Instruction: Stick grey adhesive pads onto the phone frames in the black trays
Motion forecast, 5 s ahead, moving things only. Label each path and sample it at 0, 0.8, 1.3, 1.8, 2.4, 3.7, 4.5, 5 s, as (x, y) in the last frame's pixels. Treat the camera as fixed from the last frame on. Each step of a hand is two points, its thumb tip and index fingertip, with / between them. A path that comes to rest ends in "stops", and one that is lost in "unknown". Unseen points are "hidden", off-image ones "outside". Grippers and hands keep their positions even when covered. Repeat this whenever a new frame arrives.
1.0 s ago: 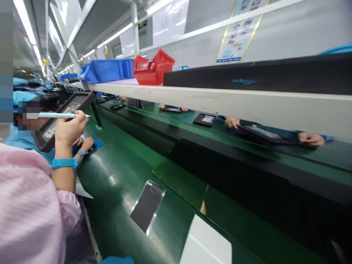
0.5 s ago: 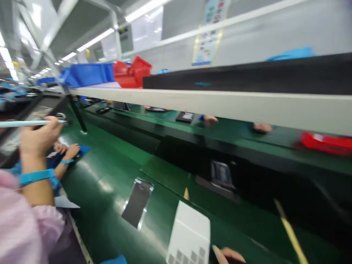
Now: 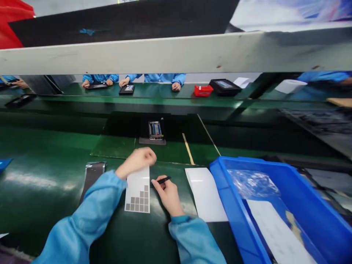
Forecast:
black tray with phone frame: (154, 132) (151, 148) (150, 178) (117, 185) (117, 197) (119, 190) stops
black tweezers: (163, 180) (184, 176) (177, 186) (171, 197) (176, 184) (183, 199) (179, 198) (179, 197)
white sheet of grey adhesive pads: (137, 191) (137, 191) (137, 191) (137, 191) (154, 197) (150, 199) stops
left hand: (149, 149)/(147, 146) (134, 135)/(136, 134) (136, 151)/(133, 151) (114, 160)/(114, 158) (120, 171)/(120, 169) (156, 215)/(156, 201) (158, 215)/(158, 195) (158, 214)/(159, 196)
right hand: (154, 180)/(156, 183) (181, 170)/(170, 173) (157, 202)/(156, 191) (154, 187)/(160, 185) (162, 187)/(167, 188) (169, 200)/(170, 195) (168, 198)/(169, 194) (168, 197)/(169, 194)

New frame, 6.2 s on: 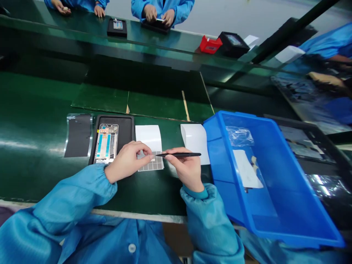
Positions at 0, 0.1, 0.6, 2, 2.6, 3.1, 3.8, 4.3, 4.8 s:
black tweezers: (179, 155) (178, 154) (175, 154) (155, 149) (134, 140) stops
small grey adhesive pad: (154, 155) (153, 154) (150, 155) (135, 154) (117, 144) stops
left hand: (151, 155)/(151, 156) (149, 154)/(150, 157) (148, 153)/(148, 155) (105, 163)/(104, 158) (112, 159)/(111, 146) stops
right hand: (165, 154)/(168, 151) (165, 154)/(167, 151) (162, 155)/(164, 152) (143, 149)/(146, 149) (121, 140)/(126, 141) stops

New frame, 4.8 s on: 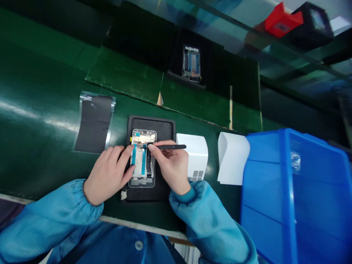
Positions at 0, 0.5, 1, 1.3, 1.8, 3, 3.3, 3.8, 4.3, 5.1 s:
black tweezers: (167, 147) (166, 147) (166, 147) (166, 148) (165, 148) (182, 157) (181, 156) (180, 156) (179, 157) (186, 159)
left hand: (133, 164)/(133, 147) (133, 164)/(133, 147) (132, 164)/(133, 147) (132, 164)/(134, 146) (131, 164)/(138, 146) (129, 161)/(140, 149) (127, 161)/(141, 145) (130, 160)/(139, 147) (129, 159)/(138, 144) (127, 163)/(126, 147)
right hand: (150, 145)/(153, 144) (149, 145)/(152, 145) (150, 145)/(152, 145) (150, 146)/(152, 145) (149, 146)/(152, 145) (167, 152)/(169, 149) (166, 152)/(168, 149) (166, 152)/(167, 149) (167, 154)/(167, 150) (173, 156)/(172, 152)

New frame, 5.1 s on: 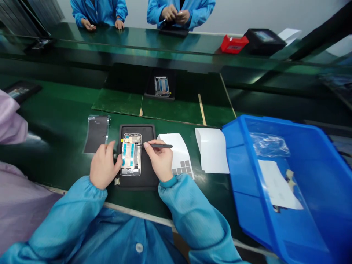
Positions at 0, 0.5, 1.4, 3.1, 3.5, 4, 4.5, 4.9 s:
black tray with phone frame: (137, 156) (130, 154) (103, 122) (65, 126) stops
black tray with phone frame: (161, 84) (161, 84) (161, 84) (159, 84) (134, 158) (138, 152) (136, 156) (136, 156)
black tweezers: (157, 146) (162, 150) (125, 127) (191, 85) (152, 112) (162, 101) (154, 130) (152, 136)
black sheet on clear film: (97, 134) (97, 134) (97, 134) (97, 134) (97, 134) (97, 134) (113, 136) (113, 138)
left hand: (120, 157)/(119, 146) (111, 157)/(111, 148) (111, 148)/(110, 137) (111, 141)/(107, 130) (91, 142)/(107, 141) (123, 168)/(127, 162) (108, 127)/(104, 116) (116, 122)/(115, 118)
right hand: (146, 144)/(148, 143) (150, 146)/(152, 145) (112, 129)/(113, 131) (178, 88)/(179, 88) (148, 121)/(144, 121) (152, 96)/(149, 106) (143, 131)/(145, 133) (141, 137)/(139, 136)

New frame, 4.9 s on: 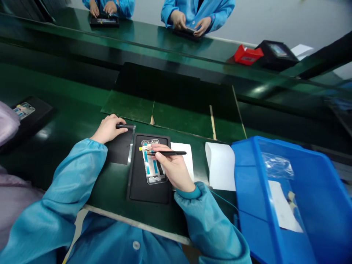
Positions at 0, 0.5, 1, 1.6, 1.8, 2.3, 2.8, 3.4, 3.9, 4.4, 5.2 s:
black tweezers: (168, 153) (163, 150) (163, 154) (160, 161) (160, 162) (159, 162) (160, 162) (161, 158) (179, 146) (166, 144) (165, 144)
black sheet on clear film: (120, 144) (120, 155) (121, 161) (119, 163) (119, 163) (119, 163) (119, 163) (119, 163) (104, 159) (101, 157) (101, 157)
left hand: (126, 129)/(124, 124) (127, 148)/(131, 139) (133, 151)/(134, 145) (131, 151)/(131, 151) (130, 152)/(130, 151) (129, 152)/(129, 151) (130, 151)/(130, 151) (130, 150)/(129, 150) (117, 138)/(113, 132) (143, 162)/(140, 156) (145, 160)/(142, 150)
right hand: (156, 153)/(154, 150) (147, 150)/(147, 144) (147, 153)/(150, 146) (142, 157)/(143, 153) (141, 157)/(143, 153) (139, 158)/(141, 153) (140, 157)/(141, 153) (142, 155)/(143, 151) (166, 146)/(168, 144) (154, 144)/(157, 144) (154, 144)/(155, 144)

